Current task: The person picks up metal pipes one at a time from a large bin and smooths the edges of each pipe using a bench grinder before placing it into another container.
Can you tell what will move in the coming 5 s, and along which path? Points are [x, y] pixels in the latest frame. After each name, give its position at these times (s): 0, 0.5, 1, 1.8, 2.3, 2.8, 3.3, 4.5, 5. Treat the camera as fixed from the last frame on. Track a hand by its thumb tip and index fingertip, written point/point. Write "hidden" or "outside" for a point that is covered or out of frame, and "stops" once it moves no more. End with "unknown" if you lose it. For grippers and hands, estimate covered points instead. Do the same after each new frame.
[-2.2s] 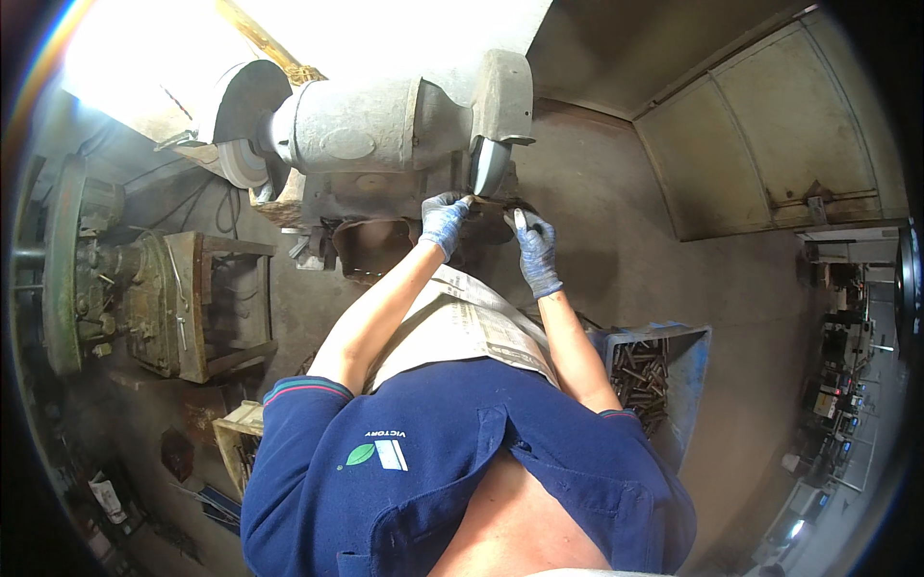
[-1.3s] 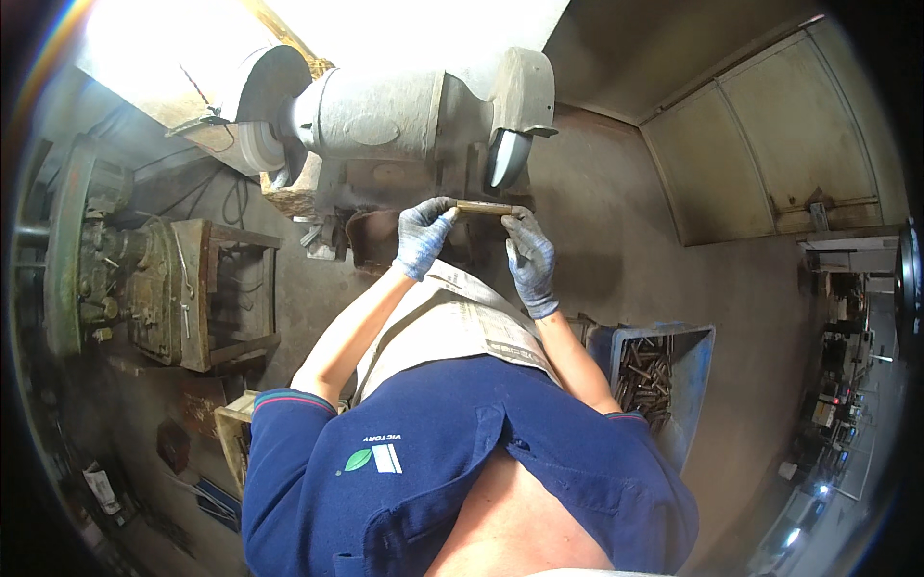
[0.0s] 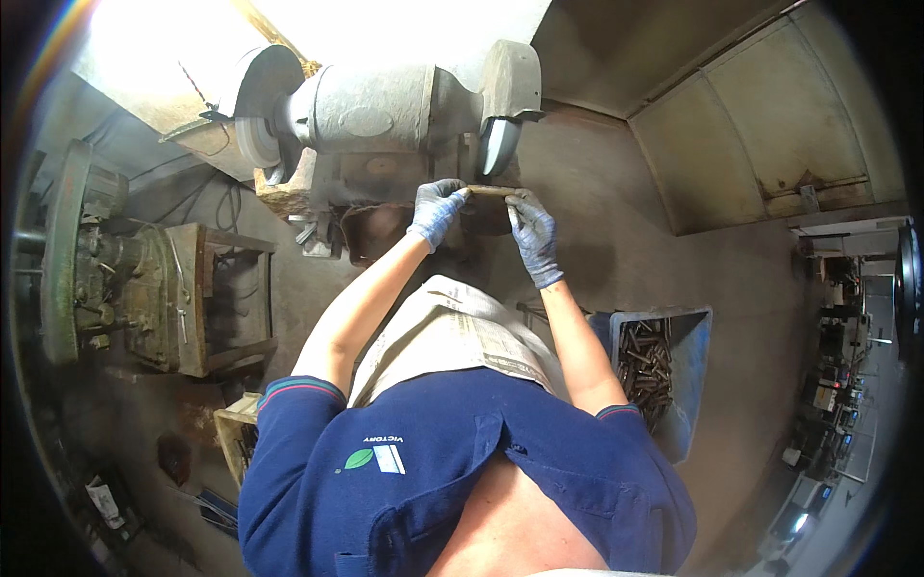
short metal pipe: [494, 190] [486, 183] [473, 183] [664, 347] hidden hidden hidden hidden hidden
left hand: [469, 189]/[471, 188] [466, 178]/[467, 179] [449, 184]/[450, 182] [567, 334]/[571, 327] [532, 326]/[533, 322] [518, 327]/[513, 320] [489, 321]/[486, 315] [274, 414]/[273, 414] [267, 401]/[269, 402]
right hand: [507, 209]/[508, 200] [506, 196]/[503, 192] [487, 208]/[492, 192] [637, 360]/[656, 358] [547, 479]/[566, 449] outside/[518, 576] [494, 545]/[495, 531] [477, 274]/[476, 266] [497, 275]/[494, 267]

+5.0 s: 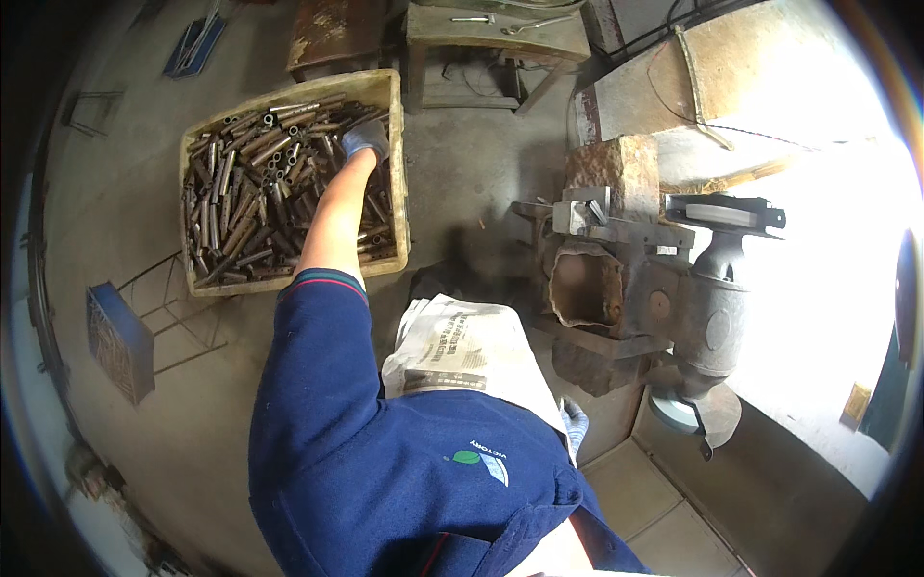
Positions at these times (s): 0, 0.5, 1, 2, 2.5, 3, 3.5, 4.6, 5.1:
short metal pipe: hidden [500, 181] [621, 376] [644, 407] [641, 406] [640, 406] [635, 408] [634, 394] [635, 382]
left hand: [382, 133]/[378, 134] [492, 171]/[495, 171] [633, 375]/[609, 375] [640, 386]/[642, 381] [636, 390]/[638, 386] [640, 389]/[639, 388] [636, 391]/[636, 392] [637, 379]/[636, 380] [638, 365]/[636, 366]
right hand: [558, 403]/[561, 397] [582, 375]/[591, 361] [619, 397]/[632, 388] [635, 441]/[639, 430] [634, 442]/[637, 431] [624, 426]/[632, 423] [621, 424]/[627, 423] [624, 412]/[624, 406] [627, 403]/[627, 395]

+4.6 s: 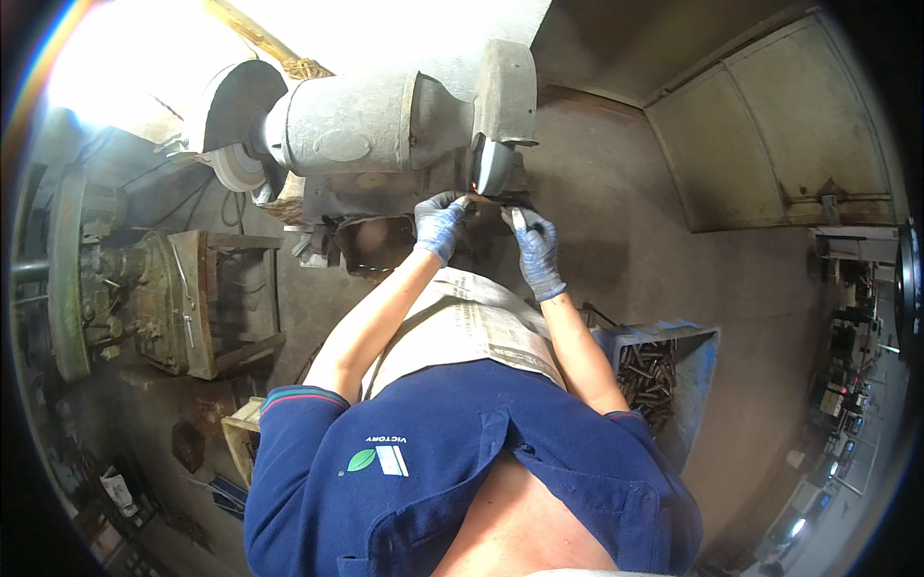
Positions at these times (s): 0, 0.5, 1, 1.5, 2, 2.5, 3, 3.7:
short metal pipe: [489, 201] [474, 197] [476, 213] [481, 231] [494, 217] [497, 204] [487, 200] [474, 217]
left hand: [467, 198]/[469, 198] [452, 193]/[455, 194] [446, 217]/[450, 211] [446, 218]/[454, 225] [462, 206]/[464, 213] [473, 201]/[477, 202] [462, 193]/[466, 194] [440, 205]/[443, 209]
right hand: [511, 215]/[505, 213] [499, 210]/[492, 207] [499, 244]/[498, 225] [495, 284]/[503, 249] [507, 250]/[507, 231] [531, 213]/[516, 216] [520, 206]/[506, 217] [494, 255]/[494, 231]

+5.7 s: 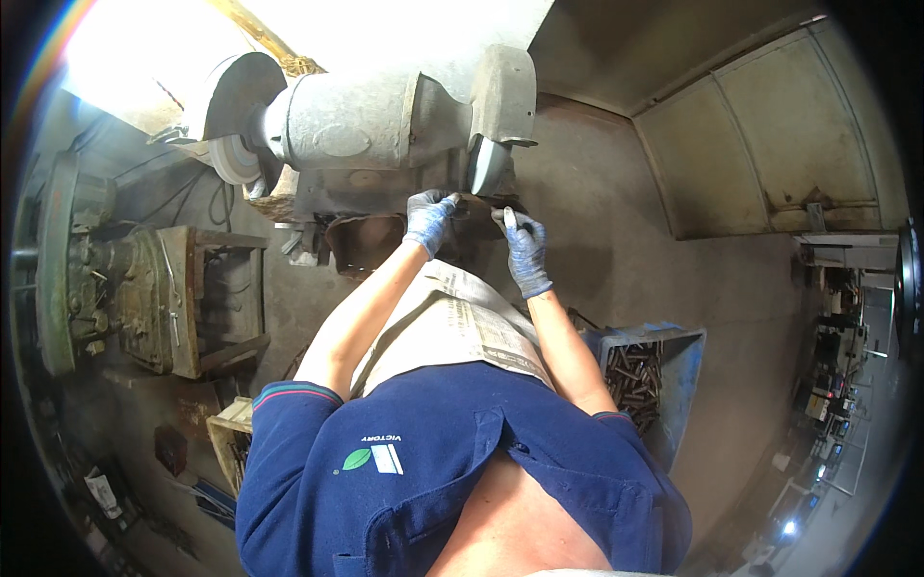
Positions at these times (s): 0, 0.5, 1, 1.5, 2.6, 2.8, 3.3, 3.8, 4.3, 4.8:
short metal pipe: [479, 202] [458, 198] [477, 246] [618, 332] hidden hidden hidden hidden hidden hidden
short metal pipe: hidden hidden hidden hidden hidden hidden [249, 431] [280, 323] [384, 271] [426, 249]
left hand: [460, 195]/[463, 198] [434, 198]/[438, 199] [444, 246]/[444, 236] [386, 281]/[388, 278] [265, 446]/[258, 438] [268, 427]/[267, 425] [257, 431]/[256, 431] [251, 328]/[251, 317] [354, 266]/[361, 262] [394, 238]/[401, 238]
right hand: [505, 214]/[497, 215] [483, 217]/[476, 214] [475, 299]/[494, 266] [596, 349]/[617, 342] [407, 300]/[410, 302] [413, 303]/[416, 303] [441, 303]/[442, 300] [333, 388]/[305, 362] [398, 310]/[401, 284] [441, 272]/[434, 260]

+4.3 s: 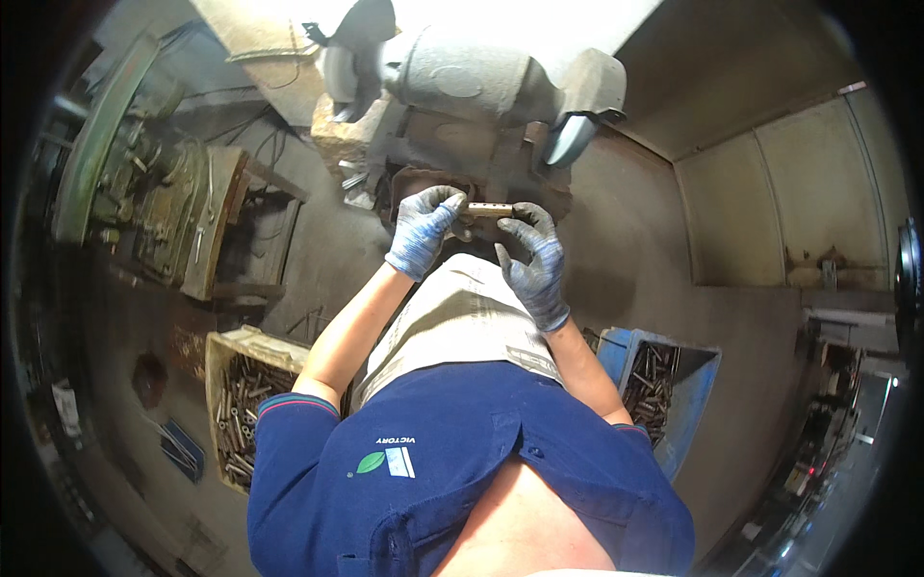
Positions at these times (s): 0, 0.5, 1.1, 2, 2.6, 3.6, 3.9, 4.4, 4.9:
short metal pipe: [489, 209] [526, 205] [541, 193] [549, 177] [558, 183] [543, 183] [550, 183] [553, 184] [561, 184]
left hand: [461, 198]/[465, 198] [499, 188]/[503, 192] [515, 188]/[518, 186] [531, 169]/[535, 171] [541, 171]/[543, 175] [517, 162]/[516, 173] [525, 172]/[524, 176] [532, 178]/[534, 177] [542, 174]/[545, 174]
right hand: [493, 247]/[506, 222] [537, 227]/[533, 215] [554, 224]/[557, 208] [566, 197]/[565, 190] [574, 200]/[569, 194] [553, 223]/[561, 199] [566, 217]/[567, 200] [571, 213]/[567, 201] [578, 200]/[574, 195]

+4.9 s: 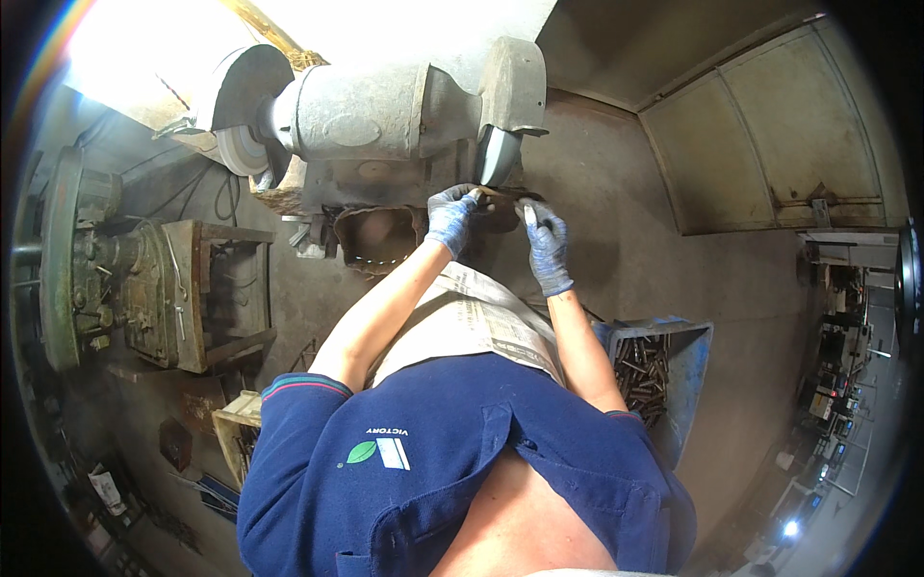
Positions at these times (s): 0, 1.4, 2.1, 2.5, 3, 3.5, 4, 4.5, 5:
short metal pipe: [502, 196] [460, 185] [511, 256] [634, 376] hidden hidden hidden hidden hidden
short metal pipe: hidden hidden hidden hidden hidden hidden hidden [274, 415] [248, 421]
left hand: [479, 191]/[483, 189] [437, 183]/[441, 183] [466, 253]/[469, 242] [407, 262]/[408, 258] [277, 361]/[277, 354] [271, 423]/[268, 423] [296, 414]/[293, 415] [296, 417]/[294, 417] [230, 425]/[228, 417]
right hand: [525, 210]/[520, 205] [489, 206]/[477, 208] [513, 310]/[532, 281] [623, 371]/[638, 369] [480, 305]/[477, 301] [454, 294]/[453, 290] [466, 300]/[468, 297] [454, 303]/[455, 299] [374, 334]/[360, 325]

